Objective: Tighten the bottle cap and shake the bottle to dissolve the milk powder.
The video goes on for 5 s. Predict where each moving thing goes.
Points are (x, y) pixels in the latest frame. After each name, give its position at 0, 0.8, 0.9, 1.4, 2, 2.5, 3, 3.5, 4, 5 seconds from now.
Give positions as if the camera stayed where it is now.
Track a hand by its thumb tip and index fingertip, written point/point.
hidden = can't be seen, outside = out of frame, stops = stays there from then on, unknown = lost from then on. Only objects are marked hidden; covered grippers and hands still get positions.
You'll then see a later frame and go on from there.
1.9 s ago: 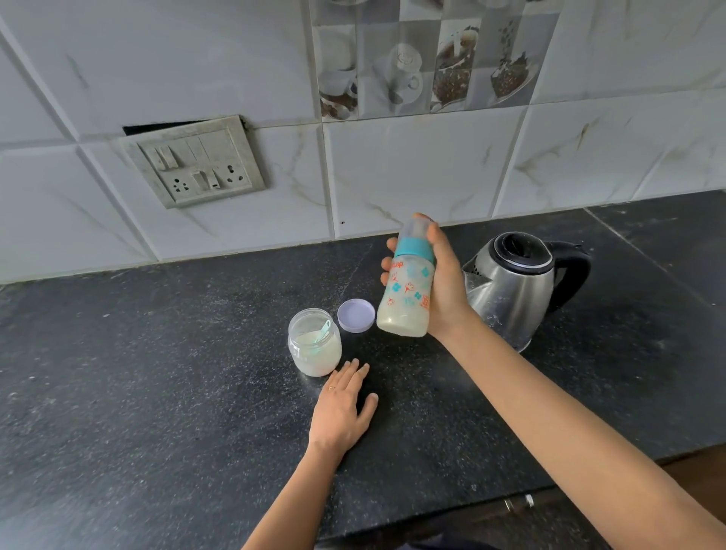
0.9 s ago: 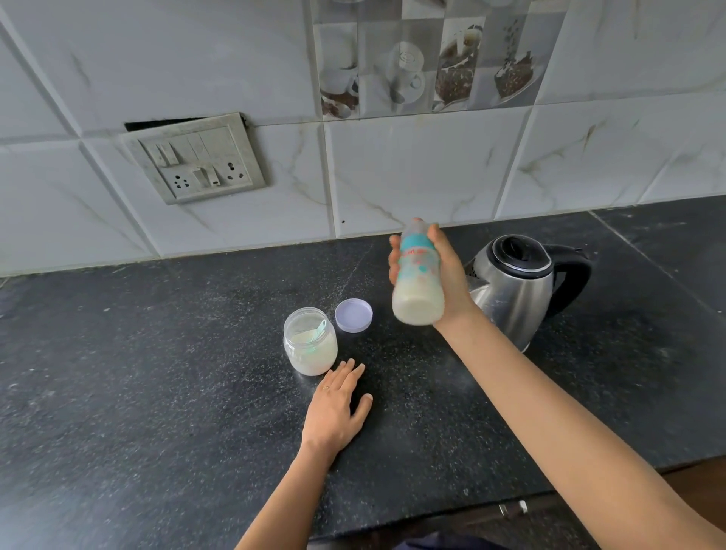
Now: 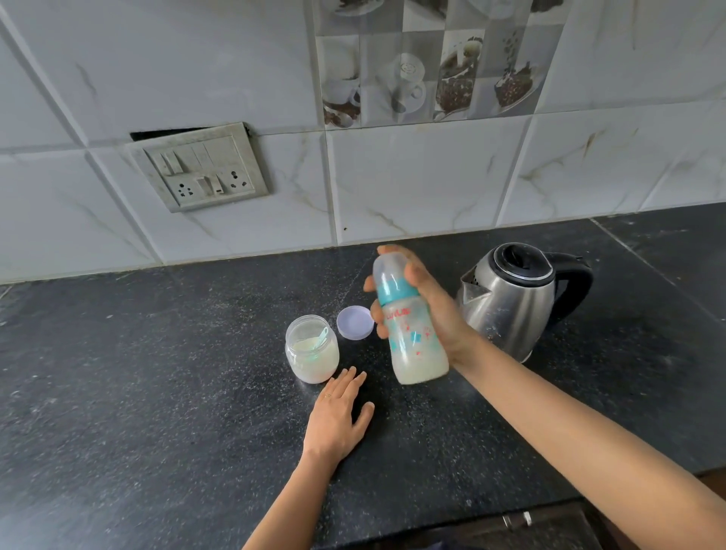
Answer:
baby bottle with teal collar: (408, 322) (426, 275) (428, 264) (423, 302) (419, 311) (425, 268) (423, 311) (425, 286) (433, 290) (413, 294)
right hand: (401, 265)/(381, 253) (432, 222)/(412, 211) (440, 215)/(418, 218) (415, 239)/(382, 229) (414, 254)/(386, 241) (428, 219)/(417, 208) (408, 252)/(375, 237) (425, 236)/(395, 235) (435, 246)/(409, 234) (418, 253)/(386, 253)

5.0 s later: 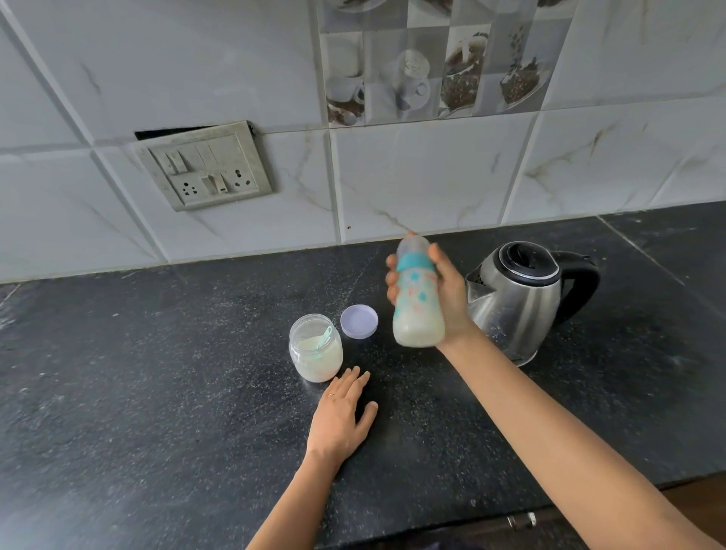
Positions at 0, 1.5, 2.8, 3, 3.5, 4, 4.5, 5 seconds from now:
baby bottle with teal collar: (417, 294) (424, 306) (420, 316) (421, 289) (422, 299) (430, 282) (432, 320) (423, 295)
right hand: (422, 252)/(390, 252) (413, 252)/(383, 252) (408, 263)/(386, 258) (426, 241)/(398, 253) (418, 245)/(389, 240) (438, 238)/(403, 245) (419, 260)/(389, 256) (424, 257)/(396, 252)

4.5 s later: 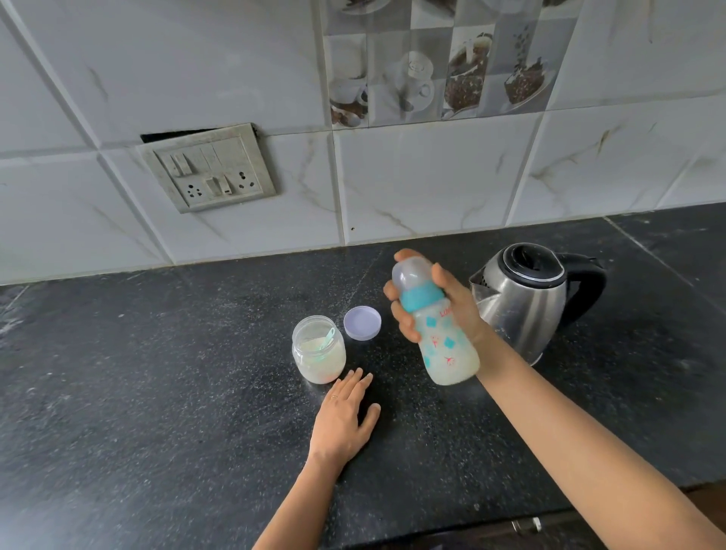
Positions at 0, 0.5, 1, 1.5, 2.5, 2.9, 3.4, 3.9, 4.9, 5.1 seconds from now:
baby bottle with teal collar: (434, 323) (425, 297) (434, 292) (439, 280) (416, 322) (425, 331) (442, 284) (434, 326) (425, 290) (423, 312)
right hand: (422, 263)/(392, 259) (427, 260)/(398, 254) (427, 251)/(402, 242) (437, 231)/(402, 238) (401, 276)/(378, 266) (413, 274)/(381, 263) (453, 241)/(417, 246) (422, 268)/(391, 263) (423, 244)/(392, 259) (418, 262)/(389, 256)

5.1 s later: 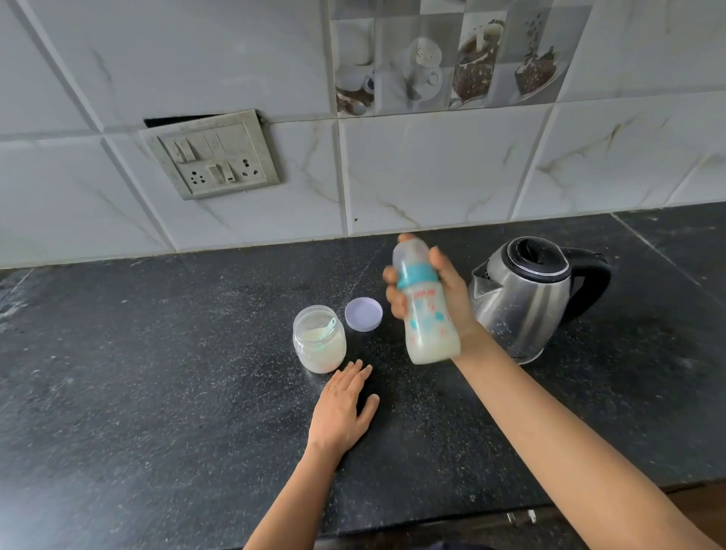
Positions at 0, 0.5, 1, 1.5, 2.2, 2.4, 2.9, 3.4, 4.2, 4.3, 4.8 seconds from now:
baby bottle with teal collar: (424, 303) (431, 287) (423, 329) (427, 277) (426, 269) (434, 289) (431, 268) (440, 301) (434, 270) (439, 269) (431, 272)
right hand: (421, 252)/(391, 246) (433, 243)/(399, 255) (411, 270)/(379, 266) (438, 232)/(406, 246) (435, 230)/(400, 243) (422, 226)/(386, 226) (431, 230)/(400, 240) (426, 236)/(393, 224) (441, 222)/(406, 222) (438, 226)/(403, 234) (436, 222)/(405, 218)

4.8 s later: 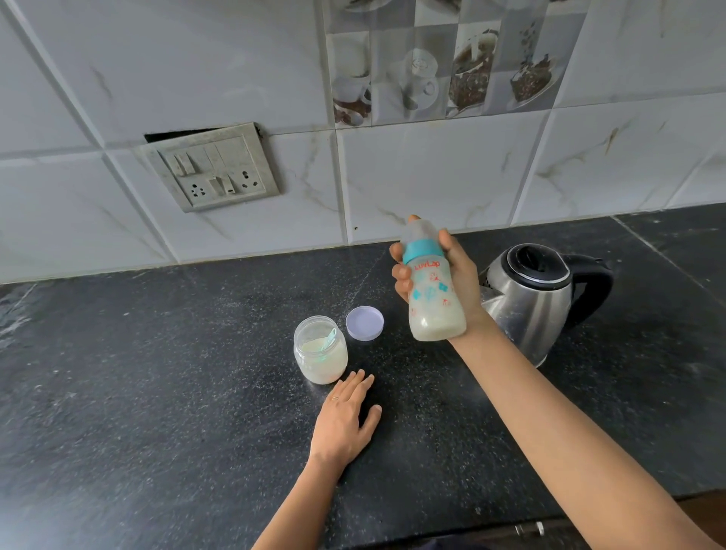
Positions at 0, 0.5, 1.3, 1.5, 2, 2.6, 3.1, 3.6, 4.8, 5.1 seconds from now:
baby bottle with teal collar: (430, 282) (427, 273) (445, 279) (447, 278) (426, 307) (429, 297) (434, 284) (427, 299) (430, 302) (423, 326)
right hand: (433, 232)/(402, 229) (429, 220)/(405, 221) (453, 230)/(420, 230) (457, 227)/(426, 225) (425, 255)/(400, 246) (431, 248)/(413, 240) (442, 233)/(420, 237) (432, 248)/(407, 254) (427, 256)/(409, 257) (408, 280)/(389, 268)

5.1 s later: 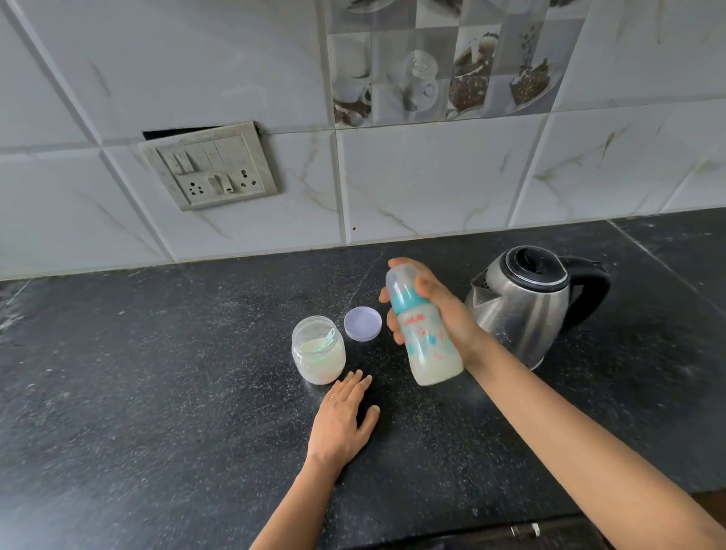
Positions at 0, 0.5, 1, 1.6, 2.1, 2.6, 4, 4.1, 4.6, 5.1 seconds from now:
baby bottle with teal collar: (422, 327) (431, 284) (425, 321) (415, 324) (433, 287) (415, 333) (421, 292) (421, 288) (414, 277) (427, 281)
right hand: (408, 280)/(389, 268) (443, 243)/(419, 249) (413, 273)/(390, 266) (405, 273)/(385, 267) (443, 241)/(418, 252) (409, 284)/(396, 274) (427, 244)/(414, 235) (428, 239)/(416, 231) (407, 251)/(424, 218) (420, 232)/(416, 227)

